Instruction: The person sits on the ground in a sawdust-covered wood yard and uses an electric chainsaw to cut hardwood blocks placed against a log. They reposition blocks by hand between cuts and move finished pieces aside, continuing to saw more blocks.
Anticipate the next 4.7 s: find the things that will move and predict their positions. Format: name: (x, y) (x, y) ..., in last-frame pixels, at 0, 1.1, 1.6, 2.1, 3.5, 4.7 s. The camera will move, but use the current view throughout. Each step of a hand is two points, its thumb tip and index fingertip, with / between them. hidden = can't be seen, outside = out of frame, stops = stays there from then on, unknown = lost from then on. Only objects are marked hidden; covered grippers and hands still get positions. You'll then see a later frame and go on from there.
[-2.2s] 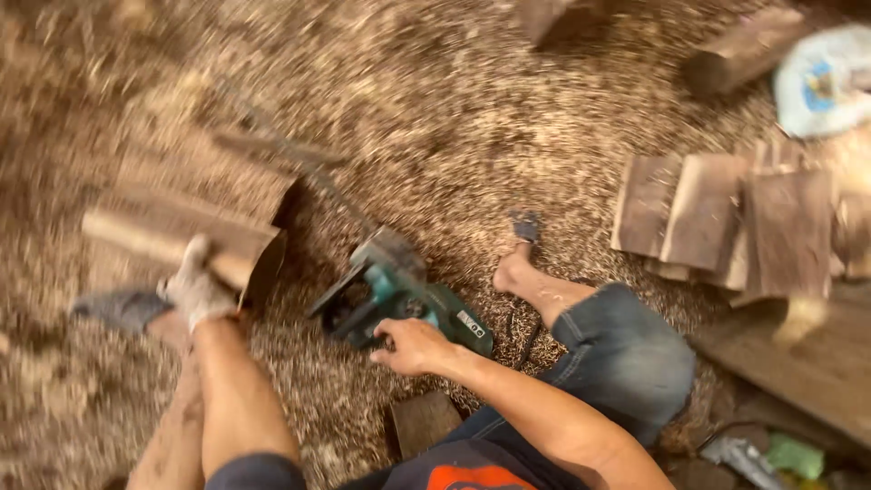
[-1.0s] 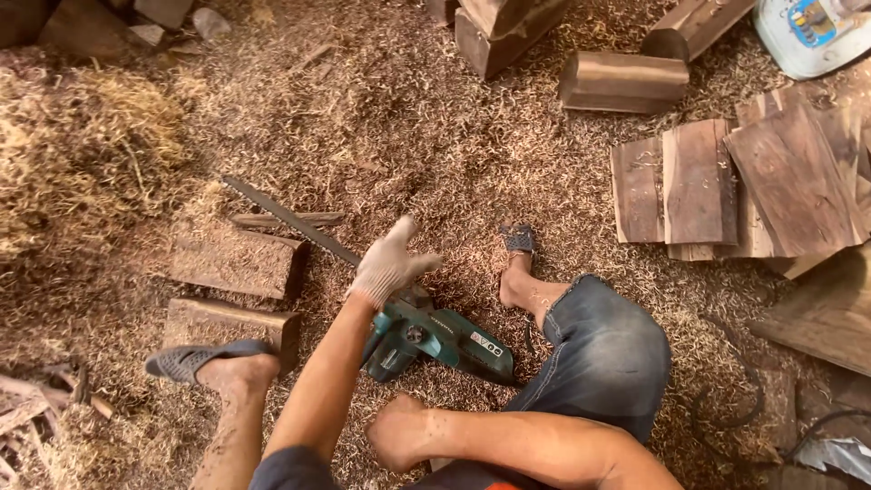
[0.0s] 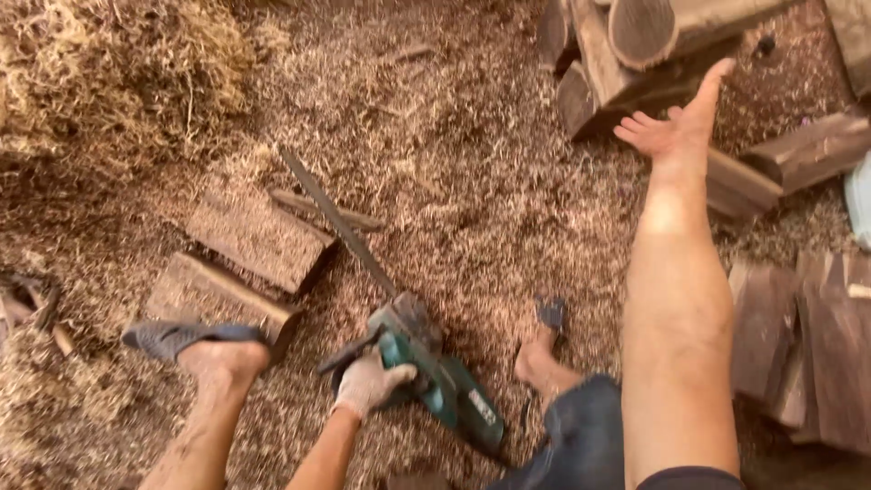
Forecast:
teal electric chainsaw: (412, 351) (455, 329) (455, 329) (455, 329) (455, 329) (427, 324)
thin dark wood strip: (327, 211) (298, 194) (169, 194) hidden hidden hidden
hardwood block with bark and pale sapwood: (687, 23) hidden hidden (387, 331) (227, 267) (127, 333)
left hand: (417, 373)/(381, 370) (332, 222)/(339, 201) (336, 228)/(332, 242) (377, 335)/(408, 312) (219, 256)/(182, 272) (384, 359)/(373, 366)
right hand: (729, 66)/(676, 111) (633, 215)/(638, 213) unknown

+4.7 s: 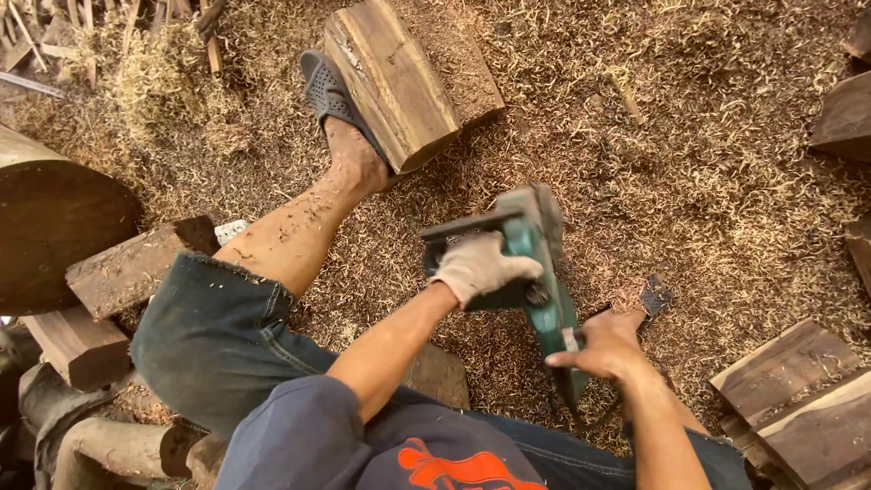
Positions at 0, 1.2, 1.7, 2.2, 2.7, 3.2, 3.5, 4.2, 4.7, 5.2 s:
teal electric chainsaw: (528, 252) (467, 202) (466, 205) (469, 204) (467, 198) (467, 205) (466, 203) (464, 199) (462, 193) (469, 203)
left hand: (537, 273)/(505, 269) (465, 210)/(434, 223) (460, 207)/(430, 223) (459, 203)/(436, 220) (454, 199)/(438, 215) (454, 209)/(442, 217) (450, 206)/(442, 215) (444, 200)/(430, 211) (442, 192)/(432, 203) (459, 207)/(449, 217)
right hand: (545, 353)/(574, 317) (494, 303)/(513, 289) (490, 304)/(511, 293) (487, 302)/(513, 295) (475, 302)/(511, 295) (489, 299)/(510, 291) (480, 301)/(511, 294) (468, 304)/(512, 292) (462, 309)/(507, 292) (488, 307)/(510, 292)

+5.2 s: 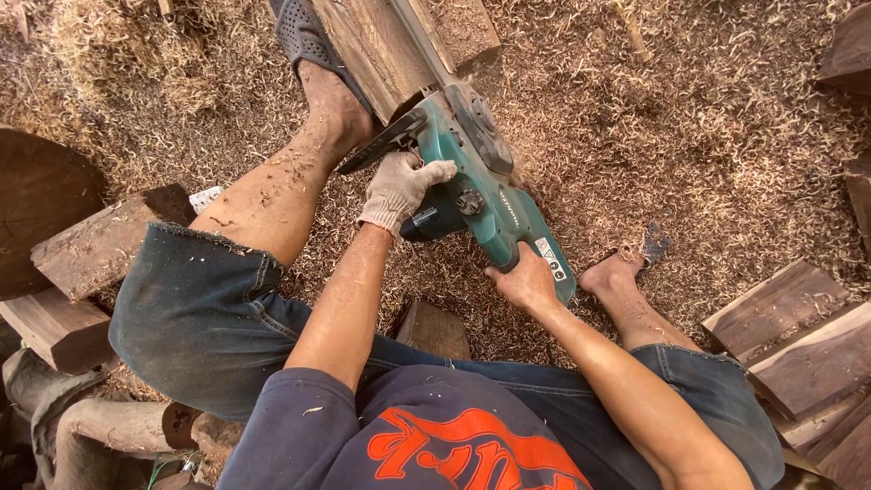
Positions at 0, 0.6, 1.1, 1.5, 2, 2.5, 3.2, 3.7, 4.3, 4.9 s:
teal electric chainsaw: (463, 161) (469, 165) (523, 218) (523, 237) (523, 237) (523, 237) (523, 237) (523, 237) (523, 237) (538, 251)
hardwood block with bark and pale sapwood: (377, 52) (377, 52) (377, 52) (377, 52) (383, 46) (361, 32) (410, 1) (397, 42) (380, 24) (388, 38)
bark-edged wood offcut: hidden (448, 9) (448, 9) outside outside hidden hidden hidden hidden hidden
left hand: (454, 168)/(442, 179) (467, 186)/(438, 195) (523, 257)/(483, 247) (475, 157)/(451, 183) (413, 115)/(405, 142) (424, 94)/(399, 116) (412, 13)/(364, 26) (389, 41)/(368, 60) (416, 72)/(361, 30) (552, 292)/(509, 280)
right hand: (486, 273)/(509, 256) (493, 269)/(515, 254) (495, 320)/(520, 316) (510, 85)/(531, 61) (508, 37)/(523, 34) (310, 34)/outside outside (424, 54)/(454, 47) (518, 319)/(532, 284) (526, 338)/(552, 305)

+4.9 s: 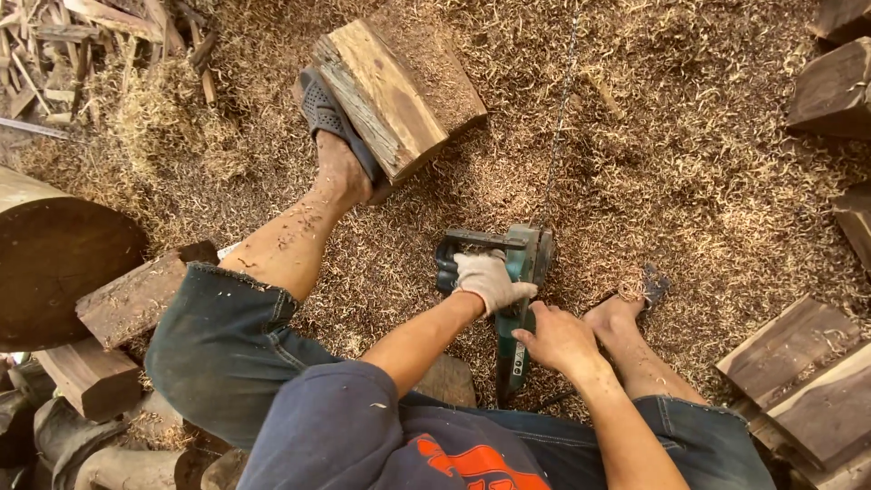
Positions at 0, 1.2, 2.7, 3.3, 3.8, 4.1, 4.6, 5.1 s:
teal electric chainsaw: (524, 265) (459, 211) (455, 201) stops
left hand: (536, 293)/(497, 287) (465, 208)/(436, 235) (442, 192)/(434, 204) (445, 186)/(434, 193) (456, 184)/(420, 204) (452, 186)/(417, 205) (423, 201)/(436, 181) (428, 191)/(440, 176)
right hand: (514, 336)/(537, 307) (495, 300)/(514, 292) (482, 301)/(511, 290) (480, 302)/(508, 290) (485, 300)/(511, 283) (489, 296)/(512, 279) (480, 296)/(510, 286) (475, 300)/(507, 288)

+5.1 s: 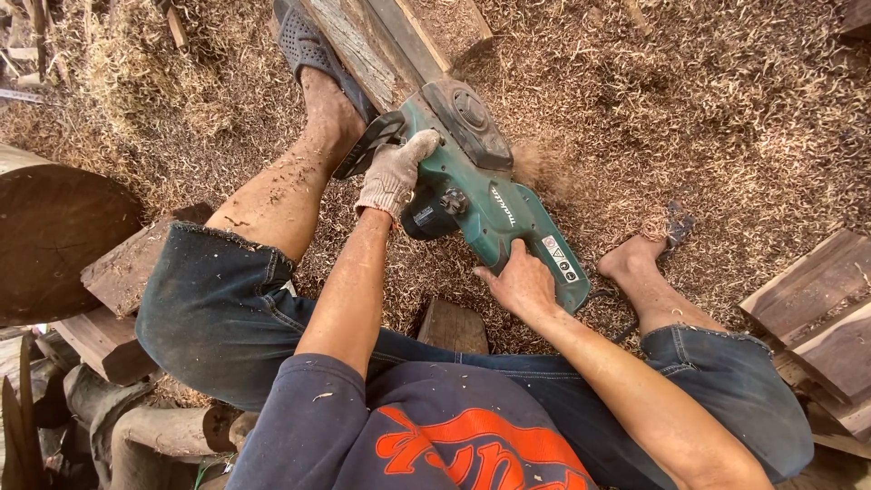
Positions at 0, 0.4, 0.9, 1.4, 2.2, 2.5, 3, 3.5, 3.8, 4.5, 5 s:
teal electric chainsaw: (456, 158) (457, 156) (458, 151) (454, 160) (456, 177) (519, 196) (507, 237) stops
hardwood block with bark and pale sapwood: (370, 46) (370, 46) (370, 46) (370, 46) (370, 46) (370, 46) (395, 42) (380, 53) (398, 39) outside (381, 24)
pale wood offcut: hidden hidden hidden hidden outside outside (443, 18) outside outside hidden hidden
left hand: (419, 150)/(432, 130) (434, 133)/(427, 135) (434, 120)/(426, 135) (440, 137)/(410, 165) (456, 162)/(430, 191) (529, 221)/(496, 218) (457, 109)/(425, 117) (428, 102)/(390, 130) (456, 106)/(418, 130) outside/(405, 50) (404, 40)/(369, 79)
right hand: (475, 270)/(511, 255) (470, 275)/(509, 257) (469, 274)/(507, 255) (485, 268)/(516, 243) (485, 283)/(517, 252) (494, 308)/(514, 298) (542, 64)/(568, 36) outside (398, 79)/outside outside (428, 41)/(460, 15)

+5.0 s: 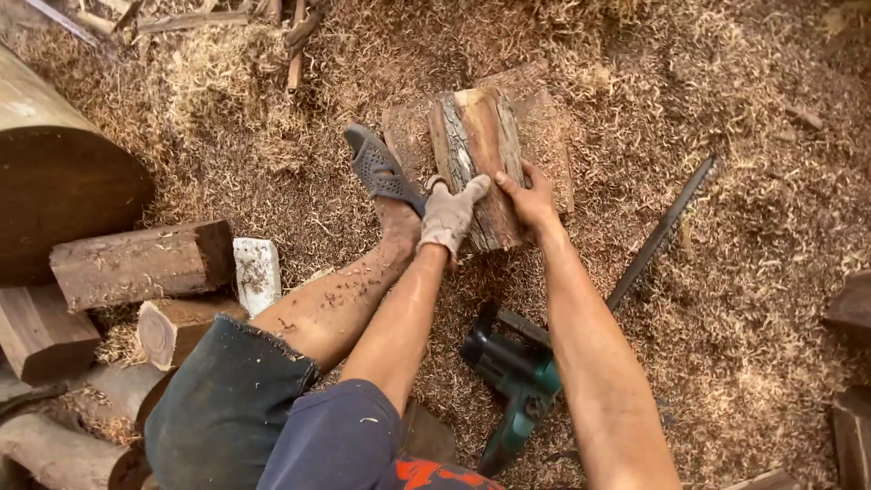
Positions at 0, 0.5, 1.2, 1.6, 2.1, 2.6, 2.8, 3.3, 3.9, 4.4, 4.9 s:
teal electric chainsaw: (533, 367) (533, 367) (557, 384) (543, 363) (506, 327) (509, 327) (511, 325) stops
hardwood block with bark and pale sapwood: (479, 166) (498, 213) (542, 262) stops
left hand: (488, 181)/(437, 187) (526, 274)/(509, 260) (577, 414)/(537, 406) (584, 398)/(540, 400) (540, 352)/(503, 355) (549, 347)/(494, 353) (553, 347)/(493, 341) (548, 341)/(493, 346) (544, 335)/(501, 347) (542, 329)/(507, 342) (546, 329)/(510, 343)
right hand: (499, 180)/(527, 165) (624, 406)/(638, 383) (545, 462)/(566, 448) (527, 475)/(570, 436) (513, 440)/(527, 419) (524, 446)/(529, 420) (525, 446)/(530, 415) (526, 444)/(531, 410) (530, 452)/(536, 420) (523, 451)/(537, 424) (521, 450)/(534, 426)

